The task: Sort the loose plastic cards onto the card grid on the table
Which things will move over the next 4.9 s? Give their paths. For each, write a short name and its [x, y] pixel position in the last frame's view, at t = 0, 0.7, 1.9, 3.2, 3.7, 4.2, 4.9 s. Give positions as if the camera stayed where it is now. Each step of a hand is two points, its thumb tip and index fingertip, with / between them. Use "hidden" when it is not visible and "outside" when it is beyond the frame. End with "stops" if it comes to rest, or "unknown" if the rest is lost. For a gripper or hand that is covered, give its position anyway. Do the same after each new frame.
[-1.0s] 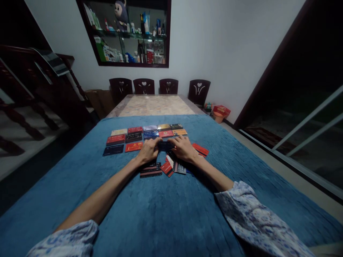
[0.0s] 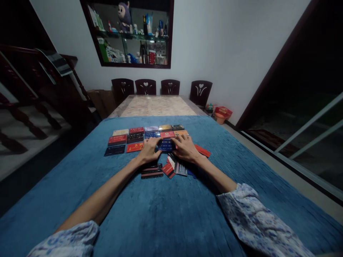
blue card with white text: [167, 146] [163, 143] [151, 133] stops
left hand: [160, 150]/[163, 140] [158, 149]/[160, 140] [149, 139]/[149, 135] [149, 139]/[150, 136] [151, 138]/[151, 138] [162, 146]/[164, 147] [172, 162]/[185, 161]
right hand: [174, 151]/[170, 139] [170, 150]/[167, 139] [158, 139]/[157, 134] [158, 140]/[157, 134] [163, 137]/[161, 134] [174, 142]/[171, 140] [182, 150]/[181, 149]

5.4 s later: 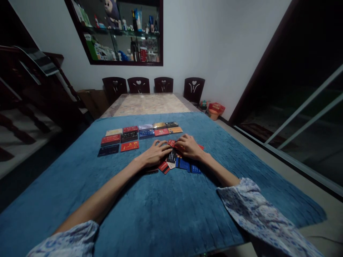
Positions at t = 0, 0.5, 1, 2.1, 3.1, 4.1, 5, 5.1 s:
glossy black card: [171, 156] [171, 153] [170, 152] [171, 149] [170, 147] [167, 146] [149, 141] [147, 141]
left hand: [163, 155]/[174, 151] [160, 153]/[170, 149] [164, 153]/[168, 153] [162, 147]/[167, 148] [161, 150]/[167, 143] [160, 151]/[163, 142] [142, 147]/[145, 139] [140, 147]/[143, 138]
right hand: [176, 148]/[174, 147] [171, 155]/[171, 150] [174, 158]/[172, 149] [177, 144]/[173, 144] [177, 149]/[172, 141] [172, 150]/[169, 140] [156, 146]/[153, 137] [154, 145]/[151, 137]

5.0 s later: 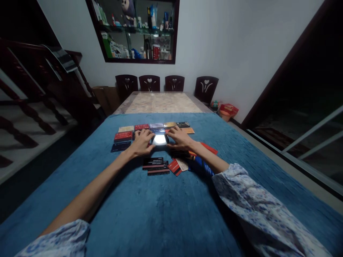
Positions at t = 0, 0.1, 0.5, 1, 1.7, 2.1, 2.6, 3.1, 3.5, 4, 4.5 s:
glossy black card: [160, 140] [158, 139] [149, 136] [142, 132] stops
left hand: [153, 146]/[156, 137] [151, 145]/[154, 136] [142, 141]/[145, 133] [135, 138]/[138, 132] [135, 138]/[139, 132] [135, 138]/[139, 133] [135, 139]/[139, 134] [135, 139]/[138, 133] [137, 132]/[139, 131] [148, 132]/[152, 134] [164, 138]/[168, 140]
right hand: [167, 145]/[164, 136] [165, 144]/[162, 136] [156, 141]/[153, 132] [149, 137]/[147, 131] [147, 136]/[147, 133] [147, 137]/[146, 133] [147, 137]/[145, 133] [147, 137]/[146, 134] [154, 132]/[150, 130] [167, 130]/[166, 133] [181, 136]/[181, 138]

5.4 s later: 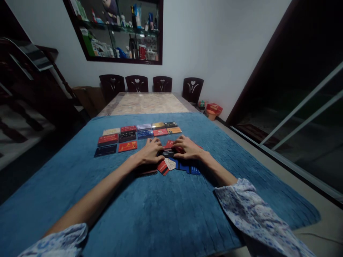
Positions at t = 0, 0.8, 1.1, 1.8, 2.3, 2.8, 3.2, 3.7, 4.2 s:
black card with white text: [169, 152] [166, 148] [165, 143] [161, 142] [160, 145] stops
left hand: [164, 157]/[164, 154] [157, 147]/[161, 149] [154, 147]/[160, 148] [157, 142]/[160, 141] [151, 144]/[154, 144] [149, 147]/[156, 142] [150, 150]/[156, 140] stops
right hand: [173, 157]/[171, 151] [171, 147]/[170, 148] [171, 142]/[171, 143] [164, 141]/[163, 140] [167, 143]/[164, 141] [167, 146]/[162, 141] [165, 149]/[161, 140] stops

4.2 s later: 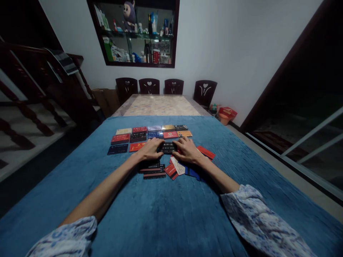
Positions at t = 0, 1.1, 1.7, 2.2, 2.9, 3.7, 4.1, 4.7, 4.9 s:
black card with white text: [168, 148] [162, 145] [149, 140] [141, 135] stops
left hand: [161, 153]/[165, 144] [156, 149]/[161, 142] [145, 145]/[148, 137] [137, 141]/[140, 135] [134, 141]/[136, 135] [133, 141]/[137, 136] [134, 141]/[137, 137] [136, 138]/[136, 138] [137, 135]/[138, 137]
right hand: [173, 153]/[172, 143] [169, 151]/[167, 141] [157, 146]/[155, 136] [150, 140]/[147, 134] [145, 139]/[143, 135] [145, 140]/[143, 136] [145, 140]/[143, 136] [149, 138]/[146, 134] [155, 137]/[152, 134]

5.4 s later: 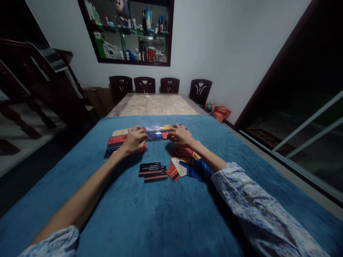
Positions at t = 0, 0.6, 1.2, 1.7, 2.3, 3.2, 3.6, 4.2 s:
left hand: [146, 139]/[148, 142] [167, 151]/[170, 152] [178, 156]/[180, 154] [179, 156]/[181, 154] [177, 146]/[180, 146] [174, 150]/[180, 143] [174, 151]/[179, 142] [171, 153]/[176, 142]
right hand: [169, 138]/[168, 140] [185, 149]/[183, 148] [188, 156]/[186, 150] [189, 158]/[186, 152] [192, 149]/[188, 147] [191, 151]/[186, 142] [188, 152]/[185, 141] [184, 153]/[181, 142]

